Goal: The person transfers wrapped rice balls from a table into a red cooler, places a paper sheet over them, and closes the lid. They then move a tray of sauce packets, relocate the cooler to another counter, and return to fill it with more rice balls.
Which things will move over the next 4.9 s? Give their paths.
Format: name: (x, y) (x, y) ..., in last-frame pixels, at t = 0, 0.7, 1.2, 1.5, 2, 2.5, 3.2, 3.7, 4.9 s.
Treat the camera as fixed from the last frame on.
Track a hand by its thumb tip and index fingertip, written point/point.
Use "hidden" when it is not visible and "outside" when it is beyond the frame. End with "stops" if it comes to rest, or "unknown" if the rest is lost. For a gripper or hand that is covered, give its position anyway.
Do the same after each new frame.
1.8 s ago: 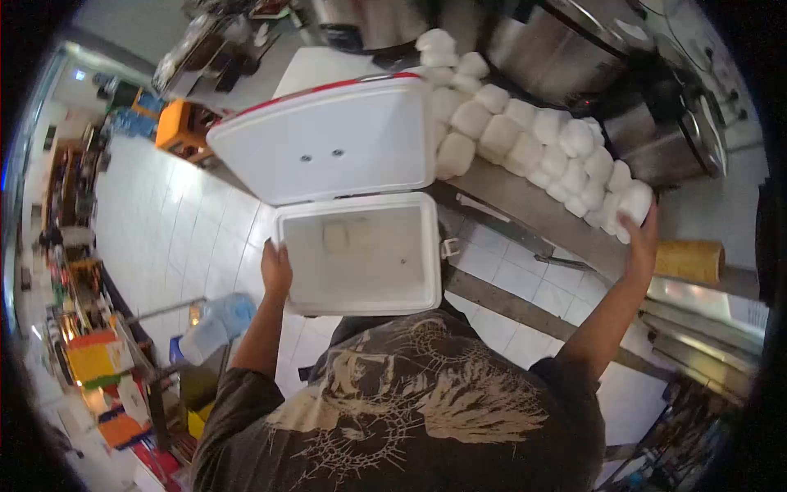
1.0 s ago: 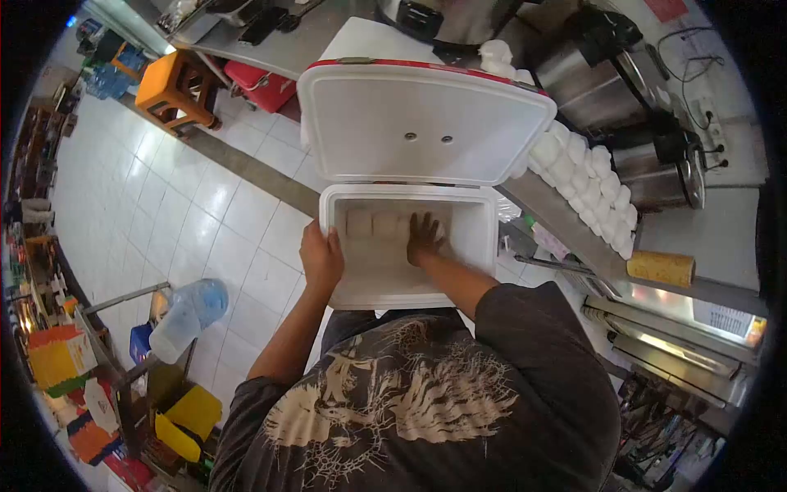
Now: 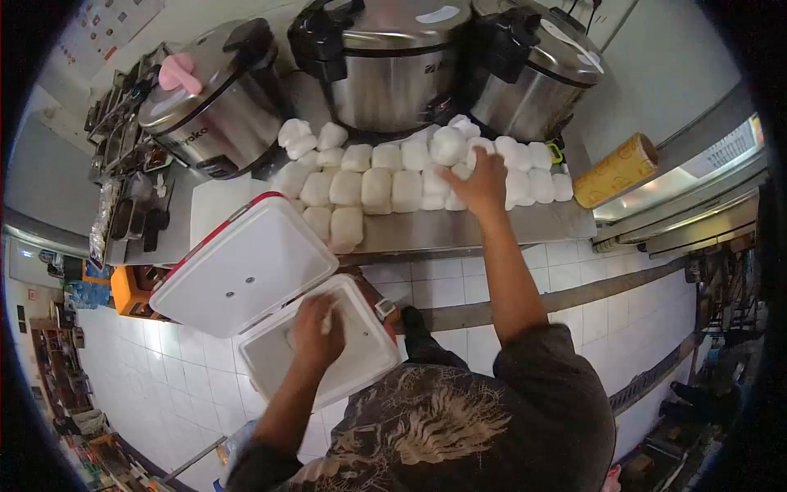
bunch of wrapped rice balls: hidden hidden (411, 162) (316, 311) (311, 358) (320, 351) hidden hidden hidden
bunch of wrapped rice balls: (489, 153) (502, 143) (521, 170) (402, 289) (349, 337) (365, 330) (352, 338) stops
bunch of wrapped rice balls: hidden hidden hidden hidden hidden hidden (439, 182) (460, 177) (284, 337)
bunch of wrapped rice balls: hidden hidden hidden hidden hidden hidden (506, 188) (529, 183) (344, 330)
left hand: (336, 310)/(333, 296) (427, 210)/(406, 174) (423, 184)/(400, 144) (325, 341)/(324, 289) (340, 363)/(314, 343) (325, 332)/(313, 321) (346, 316)/(338, 310) (484, 176)/(442, 162) (274, 328)/(297, 312)
right hand: (441, 173)/(475, 150) (482, 155)/(503, 135) (512, 174)/(515, 156) (417, 331)/(391, 273) (338, 363)/(346, 328) (353, 326)/(354, 316) (436, 241)/(451, 227) (503, 185)/(535, 165) (366, 336)/(350, 301)

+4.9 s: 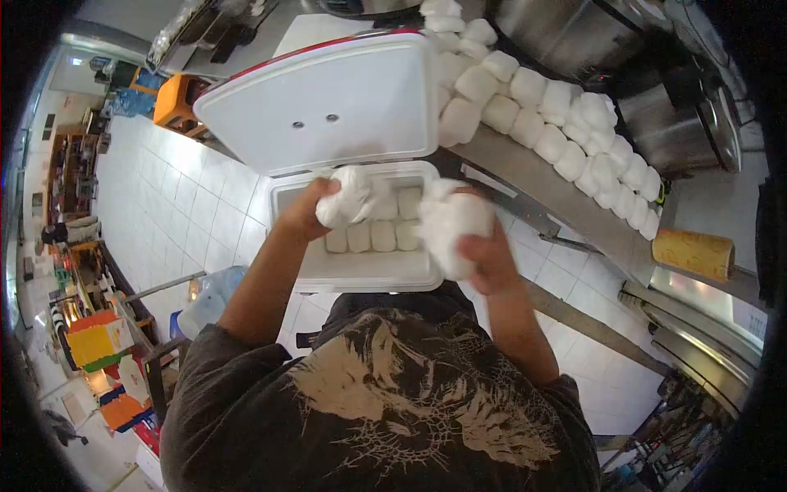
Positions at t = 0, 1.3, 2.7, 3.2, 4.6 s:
bunch of wrapped rice balls: hidden (562, 151) (547, 137) (545, 145) (348, 235)
bunch of wrapped rice balls: hidden (600, 171) (568, 186) (577, 189) (383, 230)
left hand: (337, 183)/(368, 177) (447, 179)/(439, 175) (562, 165)/(563, 133) (556, 161)/(562, 146) (361, 246)/(350, 219)
right hand: (456, 245)/(448, 196) (585, 153)/(616, 157) (549, 204)/(578, 171) (571, 194)/(597, 183) (365, 239)/(387, 226)

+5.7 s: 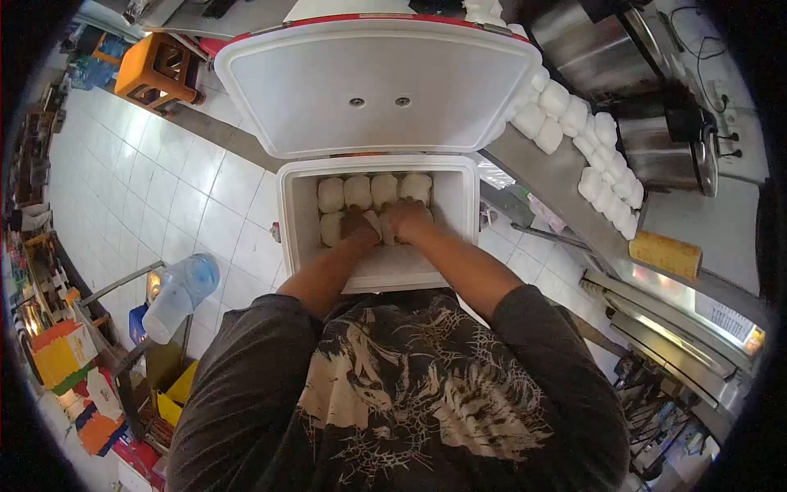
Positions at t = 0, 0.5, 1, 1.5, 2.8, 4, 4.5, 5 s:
bunch of wrapped rice balls: (595, 189) (595, 189) (595, 189) (595, 189) (574, 178) (342, 233) (351, 229) (351, 230)
bunch of wrapped rice balls: (617, 213) (617, 213) (617, 213) (620, 214) (610, 215) (396, 233) (406, 232) (408, 229)
left hand: (379, 232)/(361, 216) (382, 241)/(359, 208) (370, 226)/(360, 211) (531, 235)/(516, 223) (592, 205)/(585, 169) (369, 238)/(341, 209) (378, 251)/(354, 208) (371, 243)/(357, 211)
right hand: (392, 218)/(393, 214) (409, 230)/(410, 216) (394, 227)/(400, 220) (617, 209)/(632, 208) (597, 216)/(613, 201) (373, 250)/(400, 217) (397, 241)/(407, 202) (460, 206)/(468, 194)

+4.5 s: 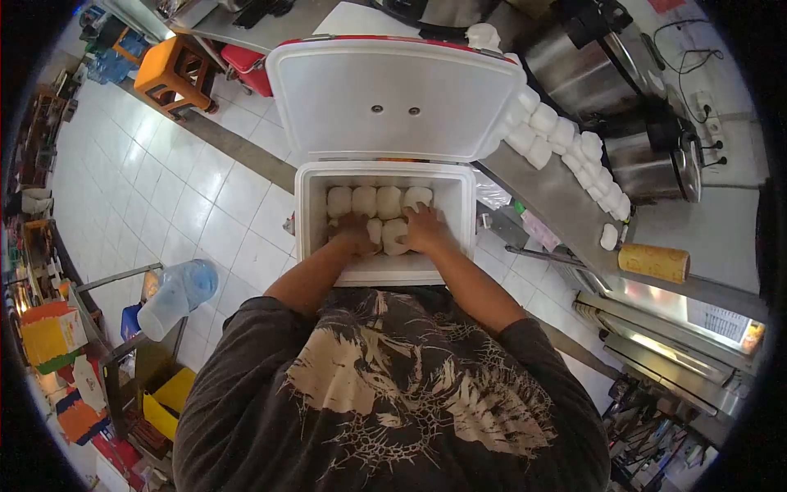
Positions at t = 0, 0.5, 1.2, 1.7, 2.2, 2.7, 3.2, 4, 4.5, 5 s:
bunch of wrapped rice balls: (530, 145) (530, 145) (533, 151) (538, 157) (552, 178) (550, 177) (571, 197) (584, 305) (579, 300) (454, 229)
wrapped rice ball: (486, 142) (486, 142) (486, 142) (486, 142) (479, 144) (528, 169) (424, 184) (608, 242) (599, 241) (383, 218)
wrapped rice ball: (609, 236) (609, 236) (609, 236) (609, 236) (609, 236) (609, 236) (609, 236) (609, 236) (611, 227) (385, 197)
left hand: (382, 253)/(361, 214) (375, 247)/(363, 218) (362, 239)/(353, 219) (415, 216)/(409, 202) (503, 155)/(498, 134) (533, 185)/(529, 156) (447, 198)/(432, 163) (605, 237)/(615, 243) (591, 245)/(604, 236) (404, 204)/(381, 194)
right hand: (400, 244)/(411, 209) (459, 205)/(467, 196) (502, 119)/(529, 110) (520, 150)/(534, 138) (540, 185)/(560, 169) (540, 186)/(561, 170) (563, 202)/(583, 191) (597, 309)/(595, 296) (599, 310)/(588, 291) (468, 245)/(452, 210)

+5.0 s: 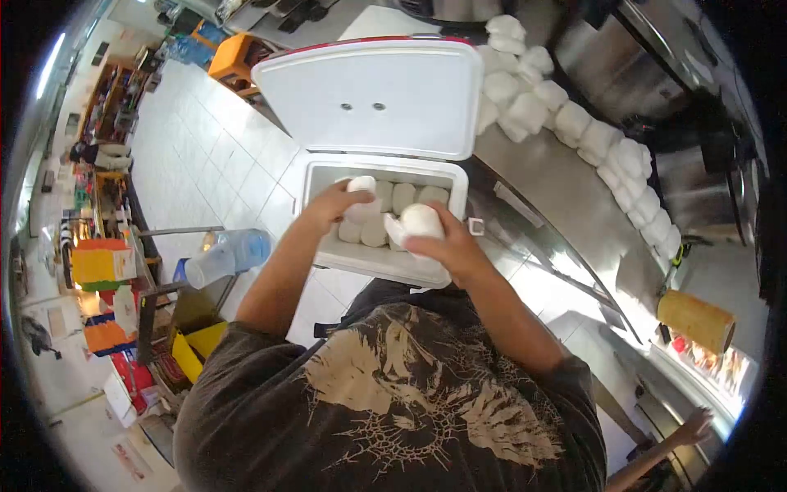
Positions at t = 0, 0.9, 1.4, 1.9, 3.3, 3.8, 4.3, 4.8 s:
bunch of wrapped rice balls: (416, 226) (419, 202) (419, 202) (419, 202) (419, 202) (419, 202) hidden hidden
wrapped rice ball: (360, 208) (377, 194) (381, 197) (381, 197) (381, 197) (381, 197) hidden hidden
bunch of wrapped rice balls: (523, 117) (523, 117) (518, 117) (532, 165) (364, 238) (344, 197) (357, 189) (361, 191)
bunch of wrapped rice balls: hidden (668, 242) (668, 242) (668, 242) (661, 242) (659, 259) (380, 199) (395, 200)
left hand: (372, 196)/(365, 185) (379, 211)/(369, 184) (371, 239)/(366, 219) (397, 229)/(396, 212) (347, 229)/(363, 218) (341, 193)/(344, 187) (364, 196)/(362, 177) (364, 190)/(361, 172)
right hand: (409, 242)/(417, 207) (453, 176)/(477, 170) (512, 98)/(532, 114) (529, 158)/(541, 146) (671, 232)/(665, 236) (659, 259)/(669, 252) (367, 202)/(392, 181) (384, 200)/(410, 184)

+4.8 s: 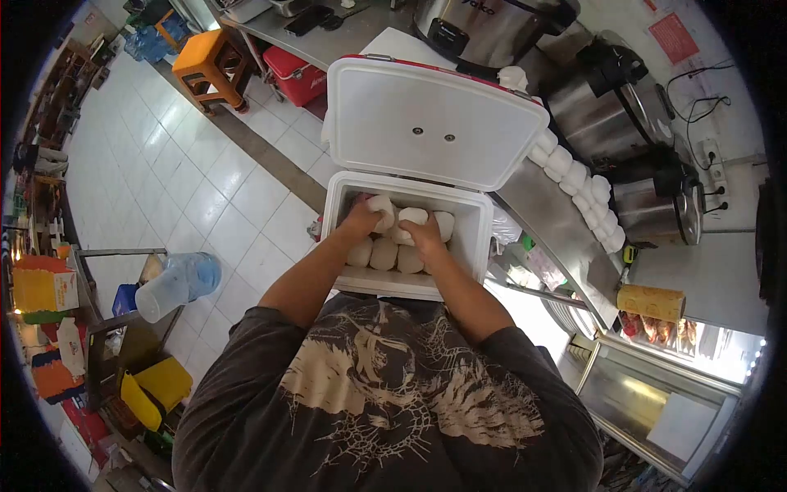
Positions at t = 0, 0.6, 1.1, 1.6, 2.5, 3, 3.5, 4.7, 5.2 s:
bunch of wrapped rice balls: (409, 224) (428, 224) stops
bunch of wrapped rice balls: (614, 240) (614, 240) (614, 240) (614, 240) (615, 242) (571, 257) (478, 257) (416, 257) (407, 265)
bunch of wrapped rice balls: hidden hidden hidden hidden (616, 227) (616, 227) (602, 226) (548, 269) (389, 240)
left hand: (384, 213)/(375, 194) (401, 222)/(394, 204) (368, 219)/(366, 203) (402, 239)/(410, 216) (487, 231)/(492, 218) (577, 272)/(570, 241) (476, 262)/(463, 228) (428, 253)/(403, 240) (365, 221)/(369, 231)
right hand: (400, 224)/(419, 208) (422, 220)/(438, 207) (431, 231)/(455, 214) (436, 229)/(446, 216) (616, 233)/(612, 238) (566, 274)/(574, 250) (610, 213)/(600, 216) (540, 275)/(552, 251) (379, 246)/(385, 226)

